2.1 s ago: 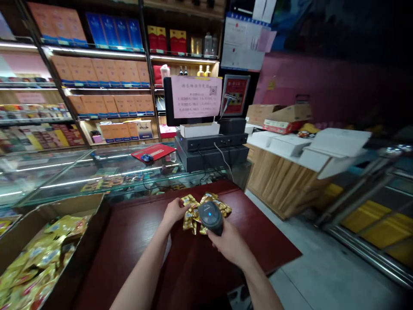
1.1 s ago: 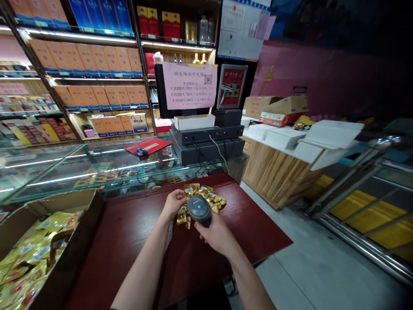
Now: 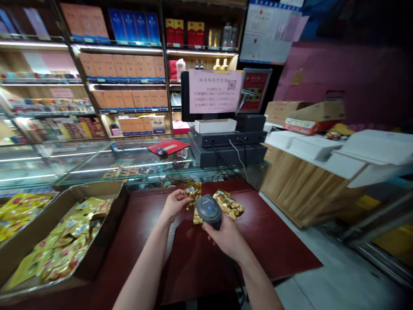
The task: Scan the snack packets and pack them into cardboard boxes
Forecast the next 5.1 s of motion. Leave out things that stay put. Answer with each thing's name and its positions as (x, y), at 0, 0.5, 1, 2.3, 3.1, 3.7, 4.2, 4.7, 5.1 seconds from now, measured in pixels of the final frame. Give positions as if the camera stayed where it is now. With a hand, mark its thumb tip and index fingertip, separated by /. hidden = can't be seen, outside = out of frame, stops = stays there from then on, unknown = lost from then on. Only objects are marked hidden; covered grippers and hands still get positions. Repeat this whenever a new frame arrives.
handheld barcode scanner: (208, 211) (139, 221) (140, 222) (177, 217) (173, 216) (173, 214) (151, 218) (159, 215) (199, 212)
small gold snack packet: (192, 191) (74, 207) hidden hidden hidden hidden hidden hidden hidden
small gold snack packet: hidden (187, 218) (187, 218) (163, 203) (162, 202) (151, 200) (35, 202) hidden hidden
left hand: (194, 199)/(187, 196) (76, 220)/(69, 221) (106, 216)/(106, 215) (170, 211)/(164, 207) (165, 213)/(162, 209) (159, 208)/(153, 205) (70, 202)/(60, 201) (116, 202)/(110, 200) (189, 208)/(189, 206)
right hand: (204, 223)/(203, 213) (133, 241)/(136, 234) (135, 240)/(137, 231) (175, 231)/(175, 226) (170, 228)/(170, 224) (169, 228)/(170, 224) (145, 235)/(149, 228) (156, 231)/(157, 224) (195, 224)/(195, 216)

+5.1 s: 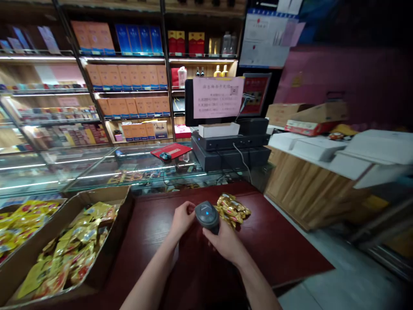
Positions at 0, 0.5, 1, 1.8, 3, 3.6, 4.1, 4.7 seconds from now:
handheld barcode scanner: (207, 216) (218, 218) (185, 222) (174, 222) (173, 219) (213, 217) (211, 219) (177, 225)
small gold snack packet: hidden hidden (175, 204) (167, 205) (98, 216) hidden hidden hidden
small gold snack packet: hidden hidden (224, 226) (224, 226) (224, 226) hidden hidden (166, 208)
left hand: (196, 212)/(196, 210) (211, 213)/(209, 209) (179, 214)/(176, 208) (167, 218)/(168, 212) (96, 208)/(90, 204) (210, 218)/(211, 216) (207, 221)/(203, 217) (170, 221)/(162, 216)
right hand: (204, 228)/(204, 220) (215, 229)/(216, 223) (184, 237)/(183, 231) (172, 236)/(172, 231) (167, 235)/(171, 229) (208, 229)/(211, 227) (207, 232)/(209, 229) (176, 240)/(175, 234)

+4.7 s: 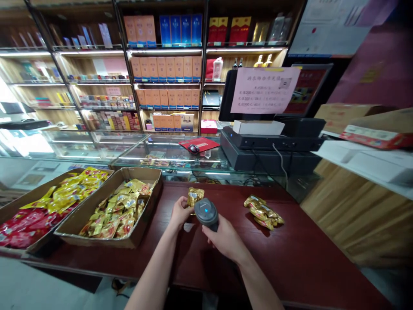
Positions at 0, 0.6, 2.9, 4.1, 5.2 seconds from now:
handheld barcode scanner: (206, 214) (204, 212) (255, 225) (200, 205) hidden
small gold snack packet: hidden hidden (229, 202) (197, 188) (181, 183)
left hand: (198, 208)/(190, 203) (195, 209)/(190, 204) (238, 221)/(239, 214) (201, 202)/(197, 196) (186, 194)/(181, 189)
right hand: (204, 227)/(204, 222) (202, 225)/(201, 220) (250, 235)/(250, 231) (196, 215)/(197, 211) unknown

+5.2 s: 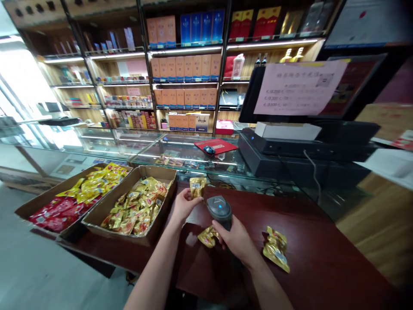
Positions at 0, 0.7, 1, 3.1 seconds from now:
small gold snack packet: (208, 236) (208, 236) (208, 236) (218, 210)
left hand: (202, 199)/(197, 192) (158, 179)/(153, 174) (189, 192)/(186, 186) (222, 223)/(215, 212)

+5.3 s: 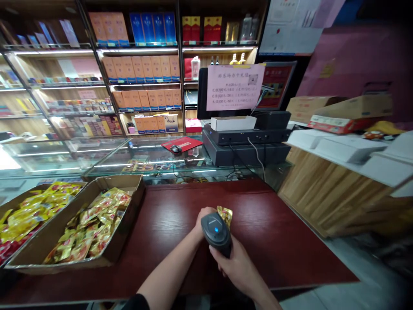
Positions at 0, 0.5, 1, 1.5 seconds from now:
small gold snack packet: (225, 216) (166, 211) (162, 209) (164, 208)
left hand: (218, 219)/(216, 218) (172, 210)/(167, 205) (169, 208)/(164, 203) (170, 207)/(165, 203)

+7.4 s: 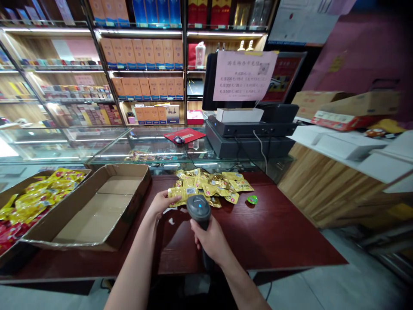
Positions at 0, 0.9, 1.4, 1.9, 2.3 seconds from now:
handheld barcode scanner: (199, 210) (198, 213) (206, 211) (215, 210) (226, 216)
long yellow snack packet: (181, 195) (156, 186) (73, 195) (88, 221) (88, 221)
left hand: (183, 198)/(180, 195) (155, 188)/(153, 185) (78, 197)/(71, 195) (150, 189)/(150, 187) (190, 182)/(182, 175)

